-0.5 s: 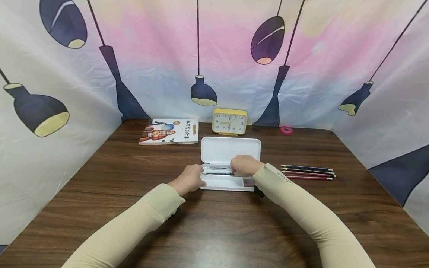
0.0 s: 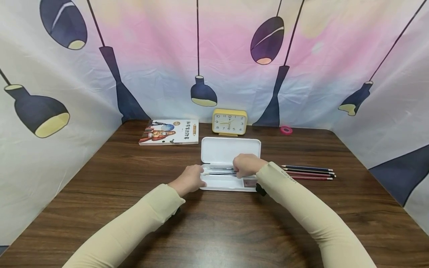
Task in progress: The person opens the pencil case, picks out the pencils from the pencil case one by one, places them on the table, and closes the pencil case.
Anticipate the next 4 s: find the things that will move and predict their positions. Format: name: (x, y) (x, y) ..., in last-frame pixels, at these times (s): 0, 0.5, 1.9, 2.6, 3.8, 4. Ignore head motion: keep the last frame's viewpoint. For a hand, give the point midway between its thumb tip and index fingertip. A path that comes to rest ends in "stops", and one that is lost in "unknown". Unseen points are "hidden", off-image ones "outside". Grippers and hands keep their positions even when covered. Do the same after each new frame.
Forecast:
dark blue pencil: (226, 173) (229, 169) (238, 169) (244, 170) (256, 171) (259, 171)
right hand: (236, 174) (242, 171) (249, 174) (254, 173) (263, 174) (266, 175)

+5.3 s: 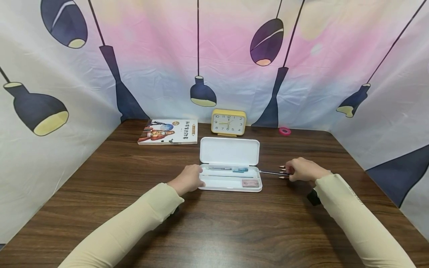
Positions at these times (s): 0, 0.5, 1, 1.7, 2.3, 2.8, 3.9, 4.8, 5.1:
dark blue pencil: (279, 173) (287, 176) (293, 178) (300, 180) (303, 181) (303, 181) (297, 183) stops
right hand: (285, 177) (292, 179) (298, 181) (306, 183) (309, 185) (308, 183) (295, 177) (282, 176) (276, 175)

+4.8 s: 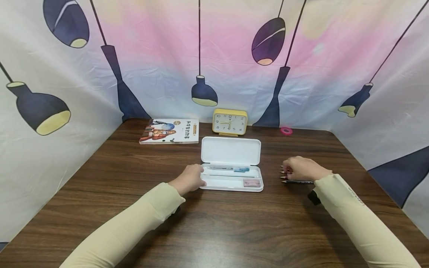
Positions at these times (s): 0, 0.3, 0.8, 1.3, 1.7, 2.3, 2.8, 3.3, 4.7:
green pencil: (234, 176) (234, 176) (234, 176) (234, 176) (234, 176) (234, 176) (234, 175) (235, 174) (243, 171)
right hand: (283, 175) (277, 175) (268, 175) (258, 174) (249, 174) (236, 176) (236, 175) (237, 175) (250, 173)

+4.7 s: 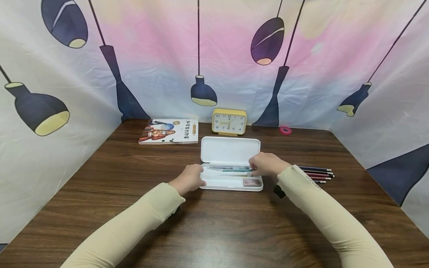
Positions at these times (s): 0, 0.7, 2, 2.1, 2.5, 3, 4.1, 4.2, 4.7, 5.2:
green pencil: (243, 170) (248, 170) (264, 171) (266, 171) (272, 173) (280, 175) (294, 181) (295, 182) (300, 183) (307, 185)
right hand: (249, 173) (255, 173) (270, 174) (272, 174) (277, 176) (284, 178) (296, 183) (298, 184) (304, 185) (310, 186)

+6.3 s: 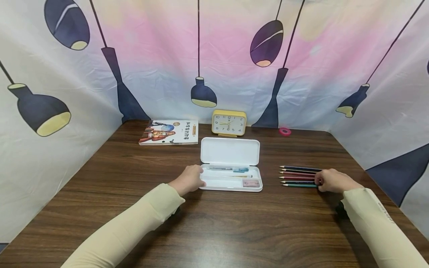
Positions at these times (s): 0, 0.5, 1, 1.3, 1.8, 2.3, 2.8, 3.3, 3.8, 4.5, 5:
right hand: (314, 188) (307, 183) (299, 180) (295, 178) (288, 177) (276, 176) (266, 175) (258, 175) (249, 174) (239, 176) (235, 177)

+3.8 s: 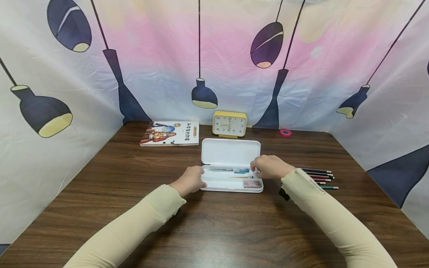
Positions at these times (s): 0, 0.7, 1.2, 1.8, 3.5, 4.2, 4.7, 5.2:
pale yellow pencil: (233, 177) (233, 177) (232, 176) (233, 174) (248, 170) (256, 172) (264, 174) (270, 176)
right hand: (250, 174) (240, 177) (236, 178) (240, 175) (258, 173) (266, 175) (274, 177) (280, 180)

